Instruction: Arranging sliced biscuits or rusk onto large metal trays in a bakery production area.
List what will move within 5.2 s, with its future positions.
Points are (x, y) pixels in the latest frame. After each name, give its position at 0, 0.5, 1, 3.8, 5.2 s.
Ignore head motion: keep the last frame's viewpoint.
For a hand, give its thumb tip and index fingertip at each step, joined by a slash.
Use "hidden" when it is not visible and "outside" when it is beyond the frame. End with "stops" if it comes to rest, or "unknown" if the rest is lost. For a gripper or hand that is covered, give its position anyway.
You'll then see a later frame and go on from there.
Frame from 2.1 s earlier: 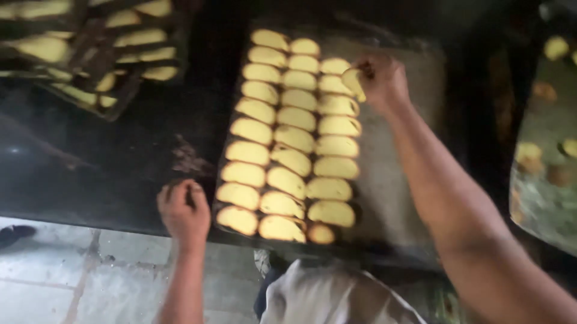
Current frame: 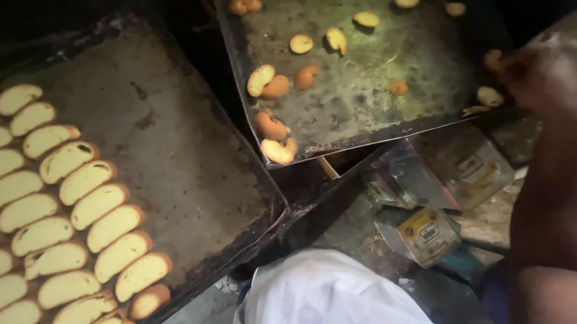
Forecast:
small oval rusk with a hole: (490, 95) (448, 87) (387, 76) (232, 197) (232, 197)

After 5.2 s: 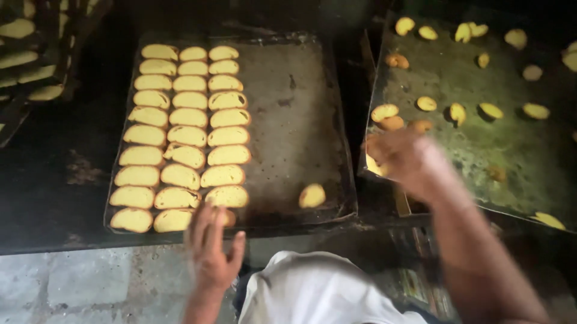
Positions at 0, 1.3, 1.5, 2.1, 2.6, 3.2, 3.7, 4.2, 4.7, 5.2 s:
small brown-crusted rusk end: (391, 124) (391, 124) (391, 124) (391, 124) (391, 124) (391, 124) (391, 124) (391, 124) (243, 209) (260, 210)
small round rusk slice: (516, 38) (516, 38) (516, 38) (516, 38) (516, 38) (528, 53) (346, 169) (273, 196) (273, 189) (274, 183)
left hand: (239, 228)/(221, 205) (253, 211)/(256, 198) (264, 223)/(268, 212) (299, 216)/(294, 180) (286, 213)/(278, 194) (297, 211)/(289, 192) (256, 194)/(249, 177) (233, 206)/(227, 192) (228, 209)/(229, 193) (242, 215)/(246, 197)
right hand: (371, 152)/(367, 145) (284, 196)/(280, 186) (358, 156)/(358, 148) (462, 150)/(457, 138) (572, 81)/(576, 76) (532, 69)/(533, 54) (350, 167)/(330, 162) (283, 203)/(277, 193) (271, 217)/(263, 203) (278, 218)/(270, 203)

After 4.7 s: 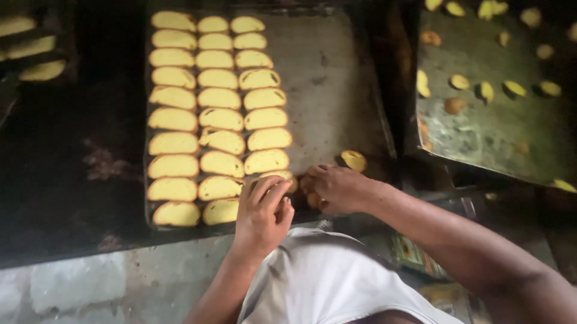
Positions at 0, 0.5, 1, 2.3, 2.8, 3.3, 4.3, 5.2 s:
small brown-crusted rusk end: (313, 198) (313, 197) (324, 191) stops
small round rusk slice: (327, 174) (324, 168) (334, 185) stops
small oval rusk slice: (550, 88) (550, 88) (550, 88) (550, 88) (550, 88) (550, 88) (446, 160) (376, 189)
left hand: (287, 199)/(289, 182) (301, 203)/(306, 185) (336, 217)/(330, 198) (382, 210)/(365, 172) (365, 210)/(346, 175) (364, 208)/(342, 175) (340, 207)/(321, 179) (393, 218)/(383, 203)
right hand: (318, 202)/(306, 189) (323, 203)/(313, 188) (383, 198)/(374, 182) (556, 171)/(553, 172) unknown

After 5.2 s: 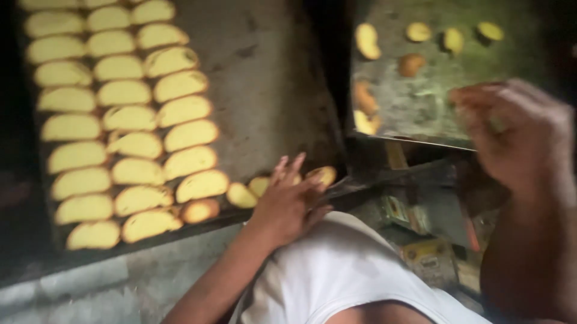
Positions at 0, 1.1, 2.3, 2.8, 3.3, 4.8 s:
kidney-shaped rusk piece: (367, 41) (367, 41) (384, 51) (336, 132) (286, 160) (245, 205)
broken pointed rusk piece: (536, 150) (536, 150) (507, 150) (501, 135) (507, 124) (507, 124)
left hand: (330, 214)/(324, 194) (361, 125)/(341, 100) (377, 54)/(388, 41) (330, 127)/(337, 115) (283, 162)/(282, 150) (242, 210)/(232, 201)
right hand: (464, 100)/(461, 101) outside (521, 155)/(515, 140) (513, 134)/(515, 128) (496, 102)/(498, 86) (372, 62)/(367, 54)

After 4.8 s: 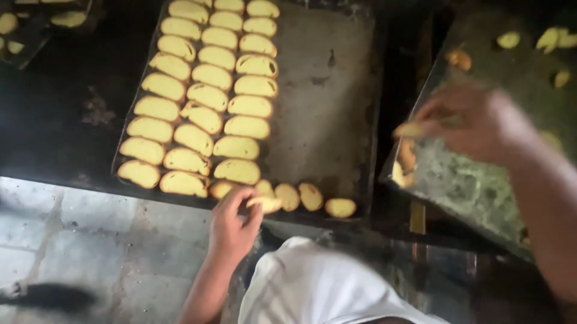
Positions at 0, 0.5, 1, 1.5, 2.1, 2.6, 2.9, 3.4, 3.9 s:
dark shallow baking tray: (509, 135) (509, 135) (509, 135) (509, 135) (509, 135) (534, 145) (540, 138) (545, 154) (548, 155)
small oval rusk slice: (410, 131) (346, 190) stops
kidney-shaped rusk piece: (264, 203) (269, 186) (296, 204) (329, 173) (468, 166) stops
left hand: (260, 205)/(256, 193) (253, 183)/(252, 170) (271, 207)/(264, 206) (326, 168)/(327, 160) (425, 158)/(414, 117) (415, 155)/(388, 124) (411, 142)/(383, 127) (438, 175)/(418, 169) (504, 276)/(494, 251)
right hand: (425, 127)/(423, 118) (350, 186)/(339, 170) (401, 196)/(400, 185) (524, 223)/(515, 213) unknown

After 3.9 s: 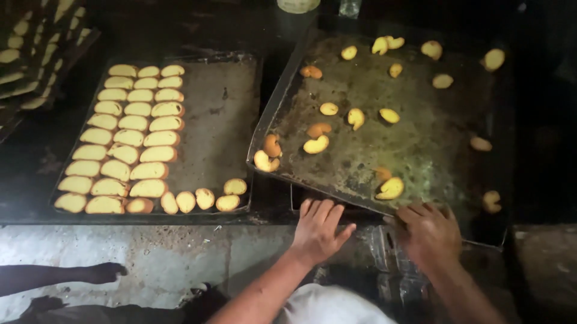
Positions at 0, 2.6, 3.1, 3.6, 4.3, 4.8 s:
dark shallow baking tray: (388, 126) hidden (276, 166) stops
deep metal tray of rusk ends: hidden (393, 230) (381, 97) (388, 89) (403, 129) (403, 129)
heap of small rusk ends: hidden (279, 279) (348, 92) (353, 81) (362, 113) (368, 159)
left hand: (354, 227)/(342, 208) outside (326, 184)/(309, 183) (345, 169)/(327, 168) (348, 215)/(342, 189) (331, 212)/(325, 193)

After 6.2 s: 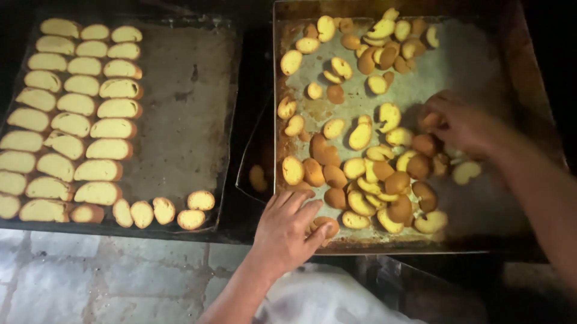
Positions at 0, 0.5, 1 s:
brown rusk end piece: (325, 227) (316, 227) (99, 218)
left hand: (328, 227)/(318, 204) (304, 231)/(304, 214) (94, 211)/(93, 202)
right hand: (431, 133)/(425, 110) (442, 126)/(446, 109) unknown

